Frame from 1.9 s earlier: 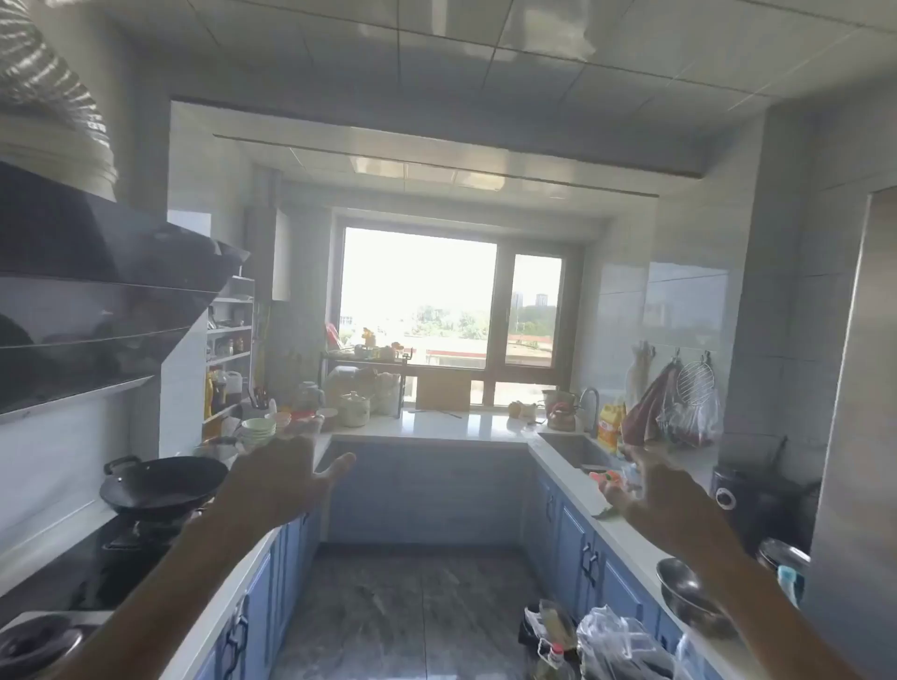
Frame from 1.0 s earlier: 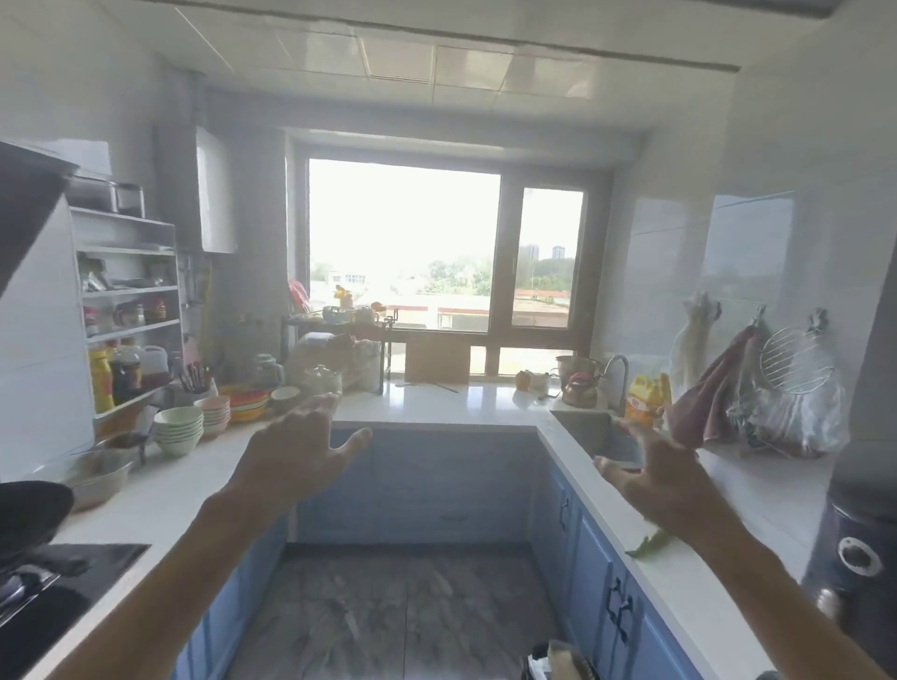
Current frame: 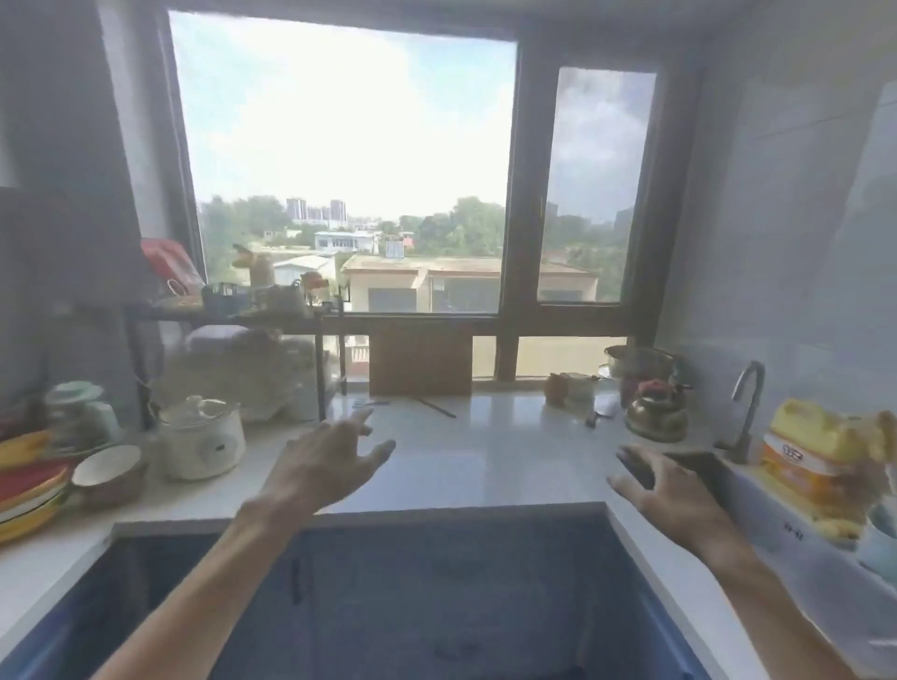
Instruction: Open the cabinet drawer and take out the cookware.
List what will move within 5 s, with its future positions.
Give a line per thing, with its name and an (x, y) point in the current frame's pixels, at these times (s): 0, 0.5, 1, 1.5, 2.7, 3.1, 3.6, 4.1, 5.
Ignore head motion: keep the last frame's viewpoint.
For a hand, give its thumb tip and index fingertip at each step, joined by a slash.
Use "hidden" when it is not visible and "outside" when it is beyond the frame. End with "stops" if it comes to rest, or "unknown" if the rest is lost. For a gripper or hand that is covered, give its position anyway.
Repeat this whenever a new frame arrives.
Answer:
blue cabinet drawer with wire rack: (455, 568) (455, 568) (457, 566) (457, 573) outside outside outside stops
left hand: (396, 431)/(377, 392) (456, 533)/(454, 538) (453, 579)/(454, 577) (453, 590)/(457, 587) outside outside outside (462, 604)/(468, 599) (465, 620)/(473, 607)
right hand: (607, 478)/(615, 447) (499, 547)/(495, 543) (467, 576)/(466, 576) (470, 589)/(469, 589) outside outside outside (603, 604)/(596, 595) (582, 621)/(576, 615)

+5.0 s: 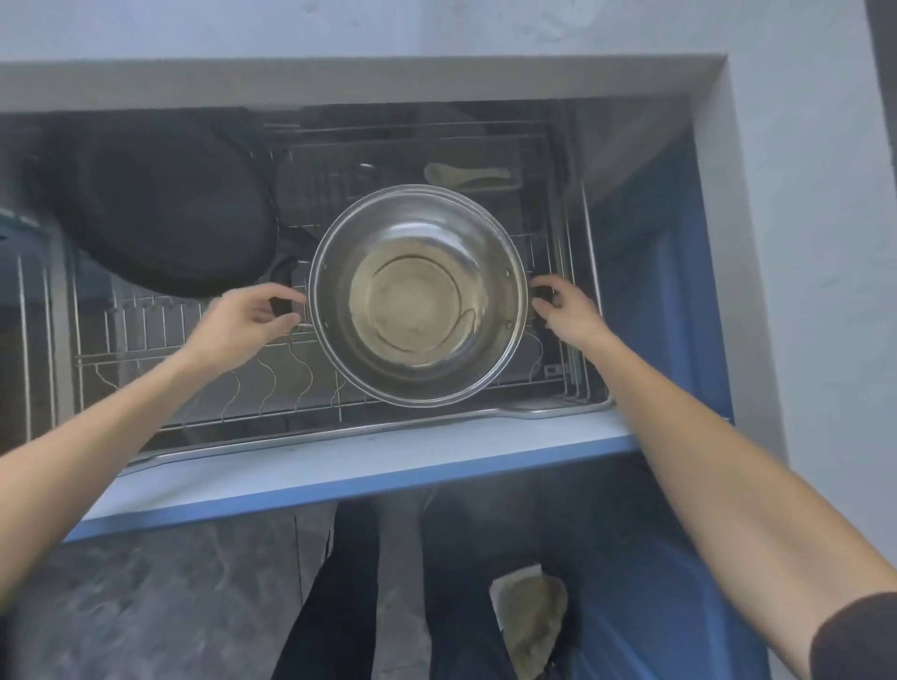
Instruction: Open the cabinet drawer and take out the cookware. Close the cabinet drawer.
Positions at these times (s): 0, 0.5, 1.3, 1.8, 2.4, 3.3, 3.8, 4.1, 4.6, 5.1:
two-handled stainless steel pot: (418, 294) (371, 327) outside outside stops
black frying pan: (161, 203) (161, 203) (161, 203) (161, 203) (184, 206) (305, 281) outside outside outside outside
left hand: (299, 320)/(311, 305) (128, 304)/(147, 273) outside outside (106, 247)/(97, 217) outside/(11, 234) outside outside (208, 517)/(245, 501) (302, 551)/(299, 514)
right hand: (535, 299)/(529, 281) (589, 342)/(583, 320) outside outside (302, 281)/(293, 254) (592, 433)/(569, 335) outside outside (529, 472)/(510, 448) (356, 543)/(348, 515)

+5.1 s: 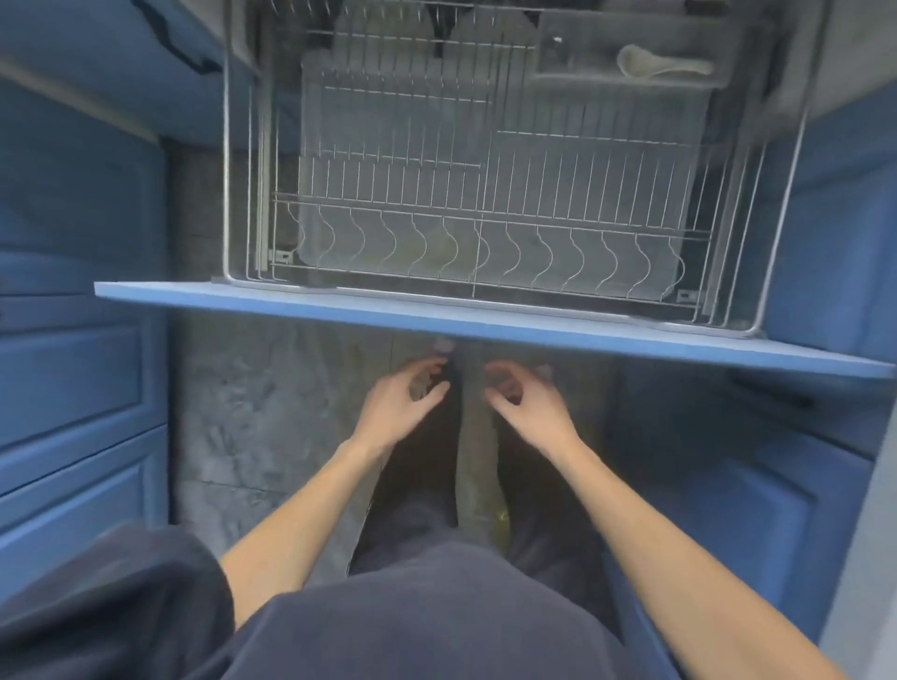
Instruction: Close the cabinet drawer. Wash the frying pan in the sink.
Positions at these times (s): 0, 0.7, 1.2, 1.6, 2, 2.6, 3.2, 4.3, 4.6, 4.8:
blue cabinet drawer with wire rack: (476, 320) (469, 319) (475, 291) (482, 218) (492, 128) (504, 48) hidden hidden hidden hidden
left hand: (449, 384)/(447, 357) (454, 355)/(461, 336) (466, 319)/(466, 315) (474, 254)/(475, 249) (482, 171)/(483, 170) (495, 70)/(494, 74) outside outside outside outside
right hand: (486, 392)/(482, 370) (496, 357)/(489, 343) (488, 326)/(490, 316) (495, 257)/(492, 253) (506, 173)/(505, 171) (515, 74)/(514, 78) outside outside outside outside

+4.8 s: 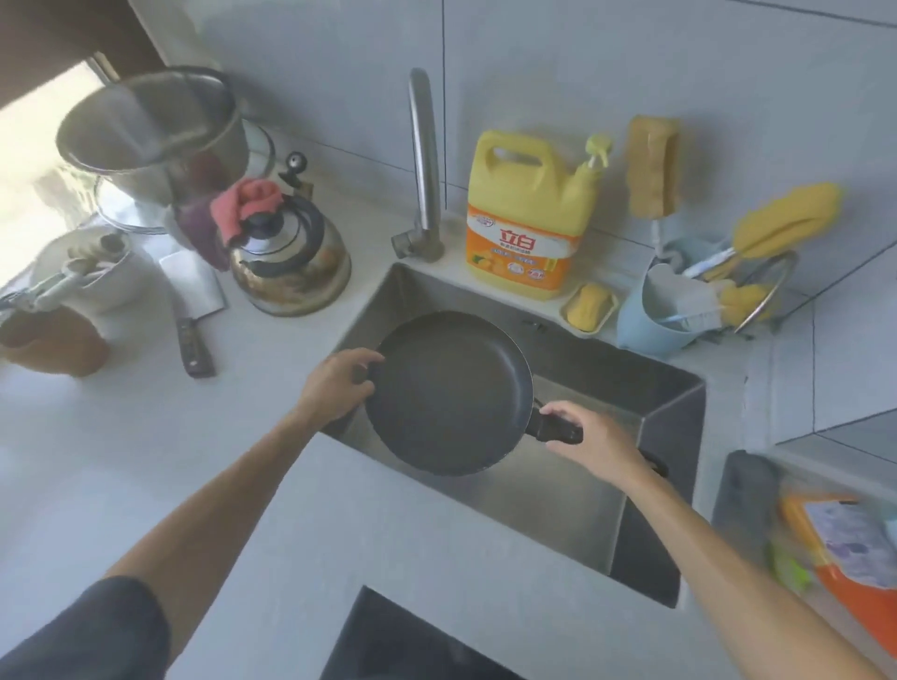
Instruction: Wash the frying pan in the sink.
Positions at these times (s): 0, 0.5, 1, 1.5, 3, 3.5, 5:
black frying pan: (448, 393) (444, 413) (441, 412) (443, 415) (463, 394) (437, 376) (444, 394)
left hand: (368, 387)/(382, 361) (385, 389)/(396, 375) (405, 368)/(407, 352) (410, 247)/(409, 249) (405, 420)/(413, 406) (374, 353)/(389, 338) (382, 409)/(393, 404)
right hand: (547, 447)/(540, 419) (504, 455)/(502, 432) (499, 458)/(500, 434) (500, 459)/(498, 435) (534, 392)/(524, 365) (496, 435)/(497, 406) (519, 402)/(510, 377)

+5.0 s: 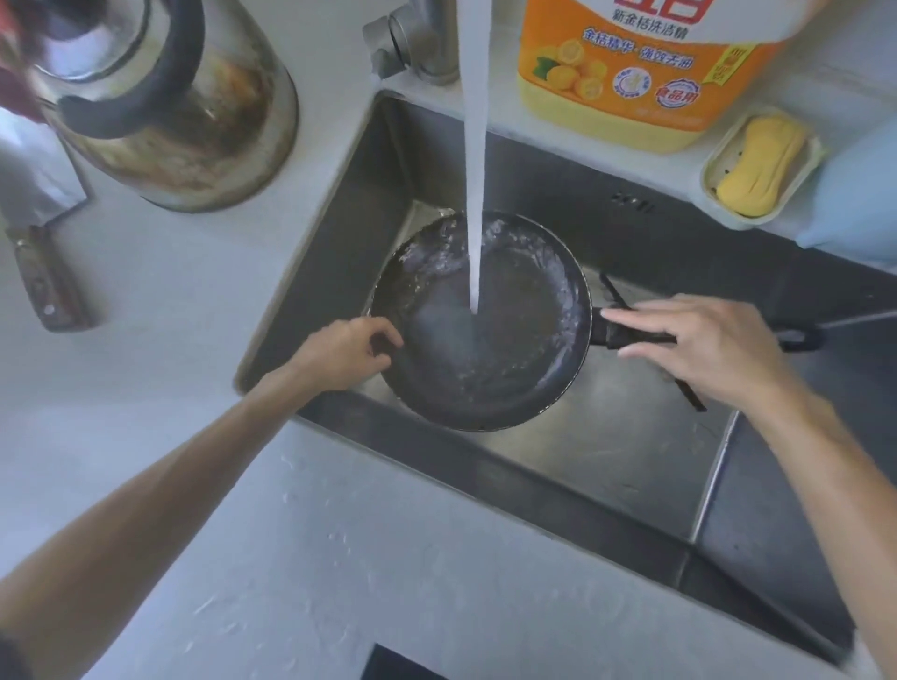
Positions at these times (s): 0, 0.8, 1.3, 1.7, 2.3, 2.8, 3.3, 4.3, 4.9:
black frying pan: (479, 321) (447, 348) (496, 300) (475, 319) (490, 296) (505, 263) (506, 291) (418, 293) (515, 282)
left hand: (386, 356)/(403, 344) (360, 291)/(374, 289) (397, 346)/(417, 330) (376, 284)/(404, 268) (390, 345)/(410, 333) (383, 264)/(405, 237) (376, 246)/(416, 255) (347, 207)/(350, 212) (412, 325)/(407, 258)
right hand: (616, 351)/(601, 309) (565, 409)/(549, 368) (646, 330)/(639, 304) (570, 412)/(573, 364) (639, 321)/(636, 296) (612, 372)/(624, 336) (638, 345)/(654, 311) (531, 356)/(517, 324) (661, 331)/(643, 279)

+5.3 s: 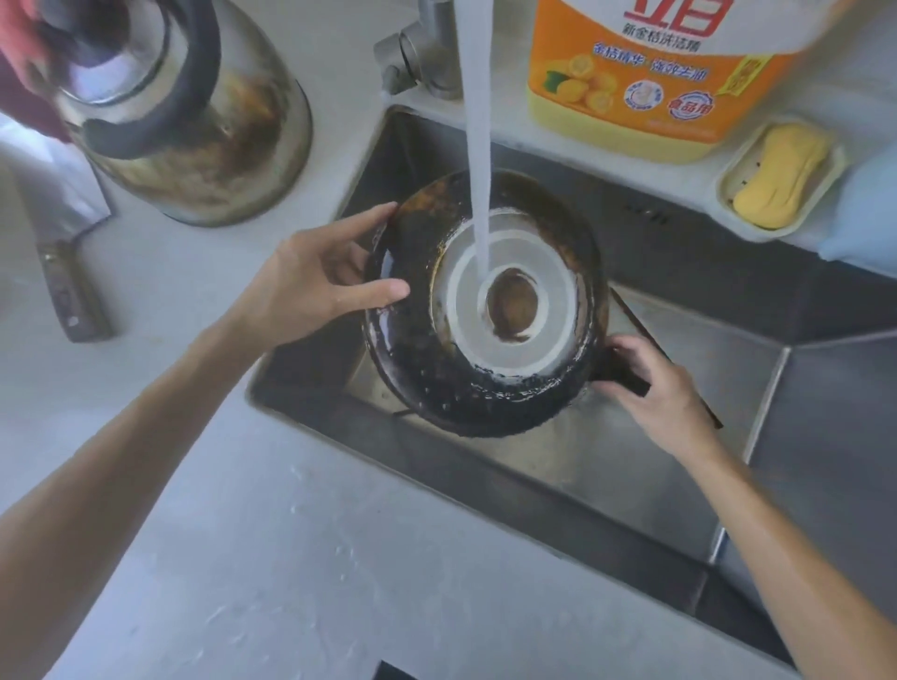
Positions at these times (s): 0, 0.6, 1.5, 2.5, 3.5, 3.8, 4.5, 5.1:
black frying pan: (486, 303) (499, 334) (486, 365) (485, 343) (482, 351) stops
left hand: (404, 286)/(399, 200) (385, 349)/(402, 309) (387, 362)/(396, 328) (402, 274)/(413, 314) (397, 351)/(401, 329) (421, 280)/(414, 251) (404, 99)/(392, 74) (411, 349)/(420, 328)
right hand: (586, 388)/(595, 350) (651, 321)/(623, 271) (623, 367)/(604, 328) (611, 376)/(595, 355) (587, 399)/(584, 365) (588, 397)/(585, 364) (590, 396)/(585, 365) (579, 390)/(584, 361)

